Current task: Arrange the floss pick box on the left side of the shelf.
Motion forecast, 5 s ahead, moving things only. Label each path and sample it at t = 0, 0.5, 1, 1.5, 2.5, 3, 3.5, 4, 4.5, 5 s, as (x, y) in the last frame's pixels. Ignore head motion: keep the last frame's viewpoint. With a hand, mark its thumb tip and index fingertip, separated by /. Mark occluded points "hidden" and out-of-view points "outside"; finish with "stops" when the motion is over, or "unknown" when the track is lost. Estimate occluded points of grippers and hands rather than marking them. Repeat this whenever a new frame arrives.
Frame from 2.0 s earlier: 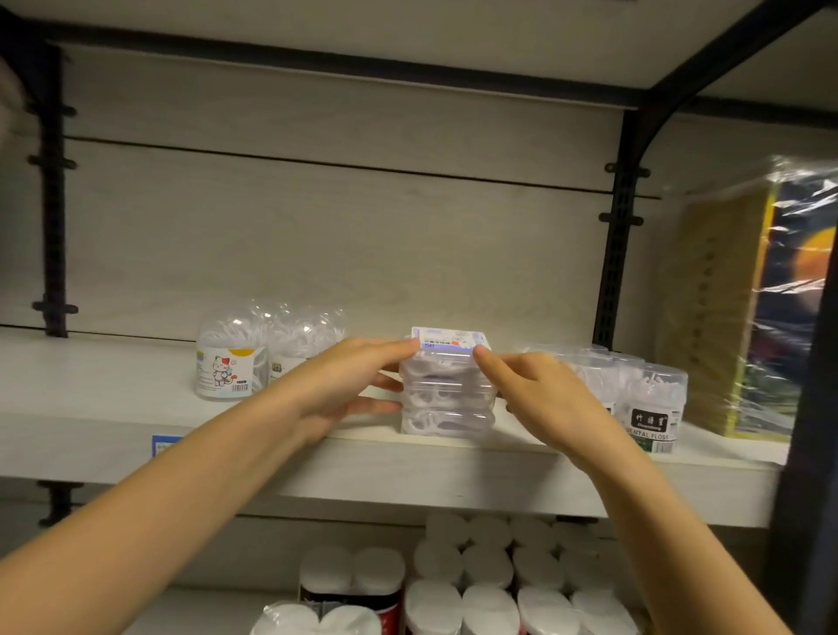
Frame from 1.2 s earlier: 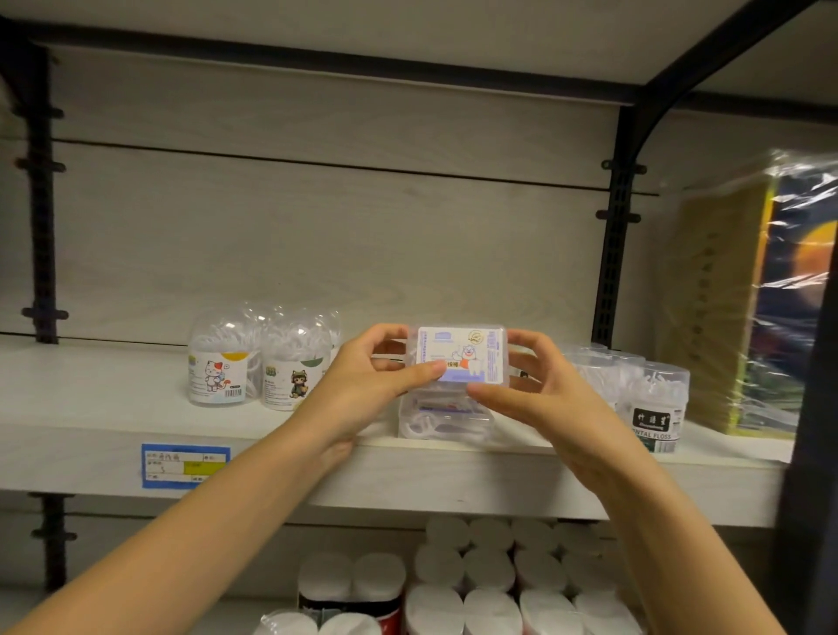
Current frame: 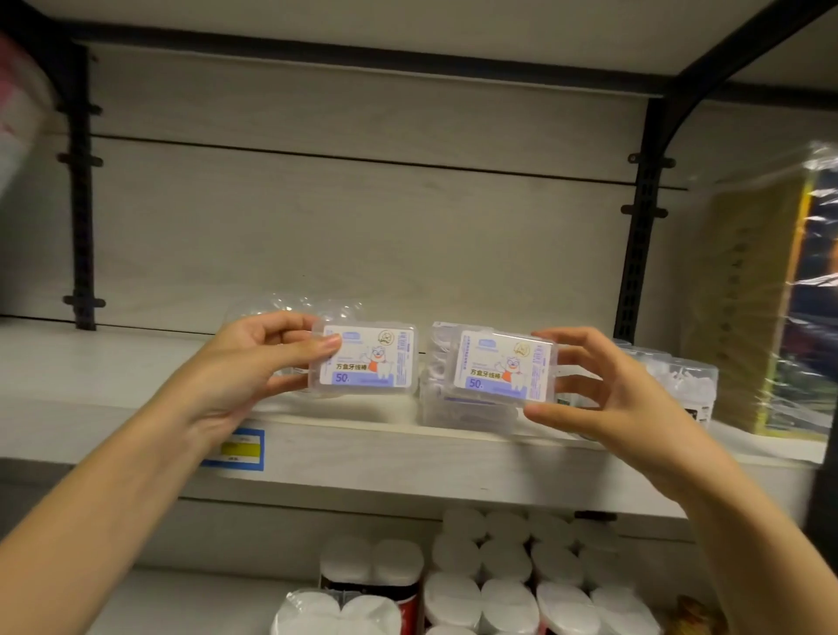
clear floss pick box with purple label: (367, 357) (207, 345) (30, 338) (10, 361) (52, 360) (120, 343) stops
clear floss pick box with purple label: (504, 367) (393, 365) (119, 336) (83, 340) (130, 361) (186, 344) stops
clear floss pick box with purple label: (469, 414) (469, 414) (469, 414) (469, 414) (469, 414) (469, 414) (469, 414) (467, 410) (465, 406) (473, 360)
left hand: (343, 354)/(336, 324) (158, 330)/(170, 305) outside/(5, 307) outside/(3, 335) (33, 344)/(64, 318) (105, 327)/(125, 314) (97, 282)/(108, 281) (141, 353)/(165, 400) (433, 380)/(405, 418) (438, 358)/(444, 335)
right hand: (523, 415)/(529, 339) (442, 418)/(446, 342) (78, 385)/(204, 309) (32, 379)/(174, 310) (137, 354)/(140, 325) (200, 337)/(203, 317) (163, 311)/(172, 296) (327, 418)/(329, 420) (499, 384)/(517, 420) (507, 367)/(513, 326)

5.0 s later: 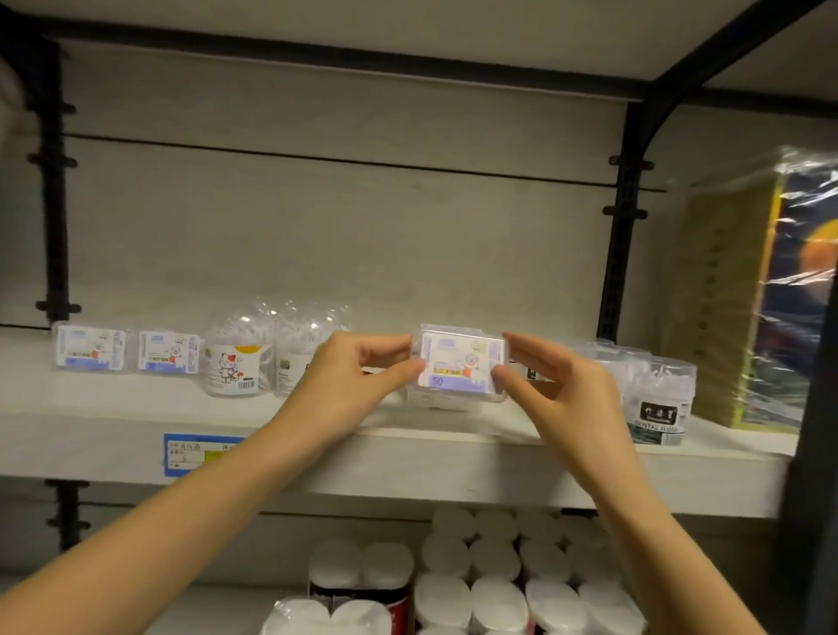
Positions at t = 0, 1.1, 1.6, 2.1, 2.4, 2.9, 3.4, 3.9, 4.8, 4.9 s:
clear floss pick box with purple label: (460, 363) outside (21, 361) (47, 355) stops
clear floss pick box with purple label: (450, 330) (450, 330) (450, 330) (450, 330) (450, 330) (450, 330) (446, 339) (443, 283) (436, 321) (467, 307)
clear floss pick box with purple label: (445, 370) (445, 370) (445, 370) (445, 370) (445, 370) (445, 370) (445, 370) (437, 316) (407, 356) (396, 329)
left hand: (425, 361)/(431, 337) outside outside/(4, 332) (24, 351)/(29, 330) outside (296, 368)/(304, 377) (427, 322)/(417, 346) (414, 286)/(437, 293) (423, 388)/(401, 312) (401, 372)/(379, 302)
right hand: (494, 369)/(499, 328) (22, 285)/(44, 251) (57, 359)/(76, 331) (82, 351)/(109, 330) (99, 345)/(83, 341) (396, 369)/(413, 380) (471, 319)/(483, 356) (464, 290)/(456, 295) (463, 314)/(450, 311) (499, 301)/(477, 299)

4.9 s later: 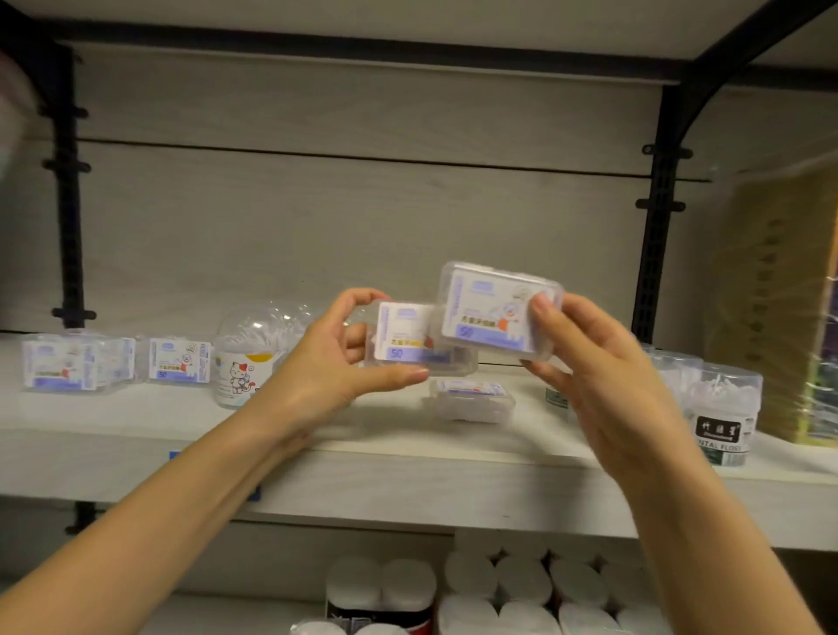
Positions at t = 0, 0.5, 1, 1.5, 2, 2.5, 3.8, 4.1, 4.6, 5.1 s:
clear floss pick box with purple label: (498, 310) (504, 379) (428, 391) (106, 365) (126, 372) (151, 366) stops
clear floss pick box with purple label: (419, 336) (361, 362) (187, 347) outside outside outside (46, 380) stops
clear floss pick box with purple label: (471, 399) (471, 399) (471, 399) (471, 399) (471, 399) (471, 399) (471, 399) (468, 399) (464, 397) (454, 364)
left hand: (426, 385)/(400, 307) (364, 424)/(345, 325) (153, 435)/(158, 316) outside outside outside outside (0, 423)/(65, 412) (427, 376)/(439, 370) (428, 339)/(443, 346)
right hand: (536, 304)/(508, 301) (536, 366)/(515, 367) (474, 382)/(455, 376) (127, 340)/(160, 302) (137, 355)/(168, 337) (152, 357)/(158, 325) (29, 355)/(39, 329) (281, 397)/(260, 389) (479, 415)/(481, 381) (454, 405)/(468, 325)

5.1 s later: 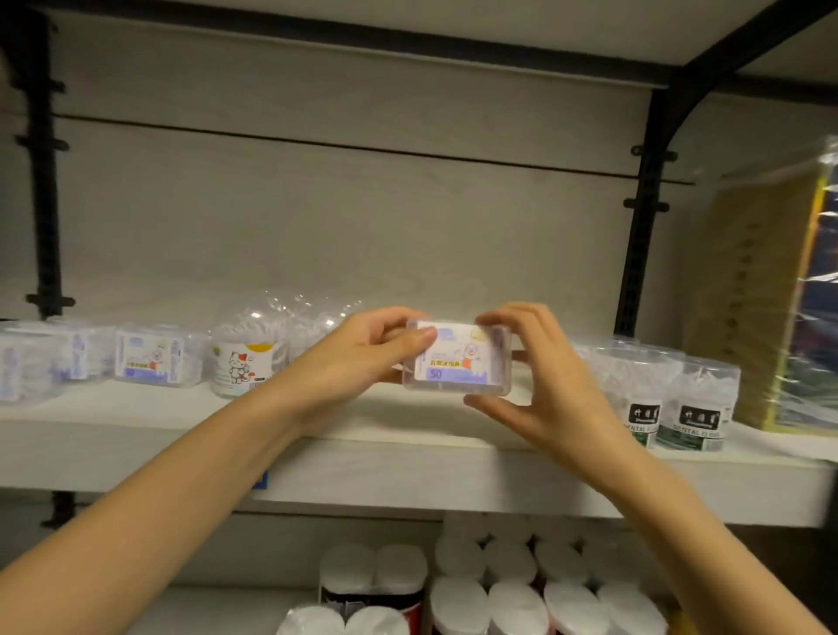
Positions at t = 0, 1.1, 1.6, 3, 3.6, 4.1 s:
clear floss pick box with purple label: (152, 356) (152, 356) (152, 356) (159, 335) (140, 345) (139, 348)
clear floss pick box with purple label: (24, 368) (24, 368) (28, 371) (37, 366) outside outside
clear floss pick box with purple label: (457, 356) (80, 316) (110, 379) (146, 375) (124, 381) (122, 385)
left hand: (433, 331)/(446, 339) (13, 295)/(40, 270) outside outside/(76, 326) outside/(54, 335) (52, 273)/(96, 307)
right hand: (459, 396)/(473, 318) (76, 309)/(104, 270) (98, 376)/(121, 340) (91, 376)/(148, 327) (63, 393)/(119, 361) (147, 326)/(162, 335)

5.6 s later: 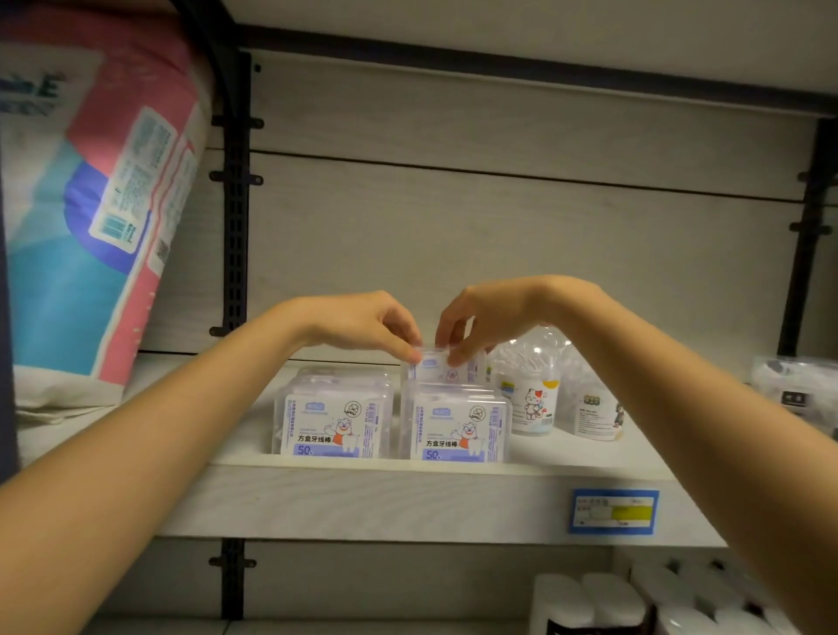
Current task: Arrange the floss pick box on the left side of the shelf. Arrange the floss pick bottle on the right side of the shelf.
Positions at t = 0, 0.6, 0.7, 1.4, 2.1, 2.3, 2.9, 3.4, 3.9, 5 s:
floss pick bottle with black-green label: hidden hidden hidden outside outside outside outside (832, 432) (791, 429) (823, 403)
floss pick bottle with black-green label: hidden hidden hidden outside outside outside outside (824, 428) (798, 427) hidden
left hand: (427, 358)/(427, 353) (431, 363)/(419, 380) (434, 361)/(423, 383) (722, 351)/(672, 377) outside outside outside (781, 407)/(702, 355) (750, 407)/(697, 365) outside/(829, 336)
right hand: (444, 361)/(431, 350) (440, 363)/(434, 374) (433, 356)/(435, 372) outside/(831, 458) outside outside outside (819, 411)/(777, 362) (804, 417)/(770, 376) outside

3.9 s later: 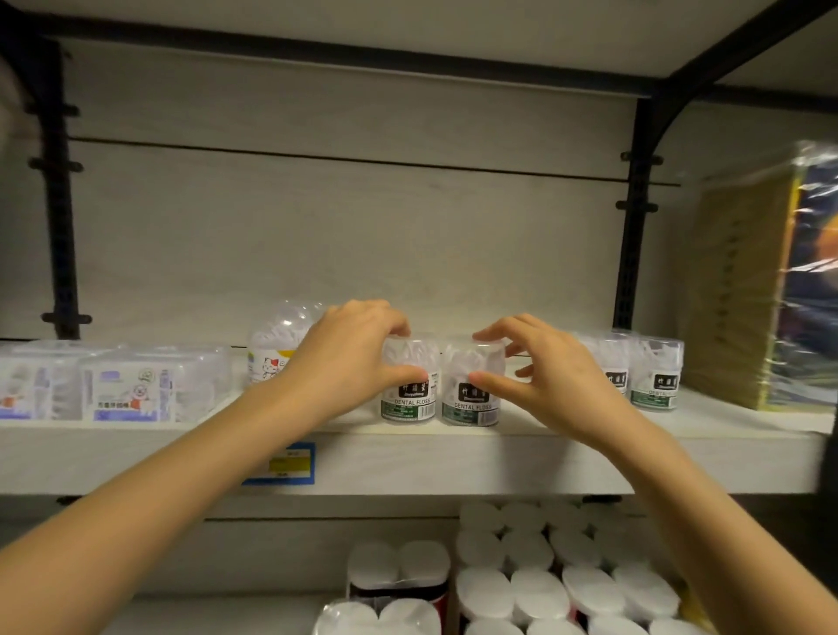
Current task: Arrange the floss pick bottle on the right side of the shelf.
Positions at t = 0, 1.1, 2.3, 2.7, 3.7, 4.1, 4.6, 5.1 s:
floss pick bottle with black-green label: (409, 380) (441, 356) (441, 356) hidden hidden hidden hidden hidden
floss pick bottle with black-green label: (471, 382) hidden hidden (446, 358) stops
floss pick bottle with black-green label: (606, 364) (606, 364) (475, 350) (412, 352) (407, 380) stops
floss pick bottle with black-green label: (655, 373) (655, 373) (556, 345) (489, 346) (458, 370) stops
floss pick bottle with black-green label: hidden (563, 366) (563, 366) (563, 366) (563, 366) (563, 366) (568, 362) (644, 355)
floss pick bottle with black-green label: hidden hidden (627, 364) (627, 364) (627, 364) (627, 364) (641, 362) (809, 352)
left hand: (434, 366)/(412, 330) (580, 318)/(555, 301) (501, 325)/(468, 309) (431, 328)/(413, 299) (496, 317)/(480, 304) (602, 329)/(574, 308) (596, 346)/(563, 324) (696, 335)/(645, 325)
right hand: (465, 372)/(469, 338) (651, 277)/(643, 256) (559, 319)/(551, 298) (477, 319)/(490, 286) (555, 331)/(550, 312) (622, 335)/(635, 306) (607, 346)/(611, 321) (758, 317)/(691, 305)

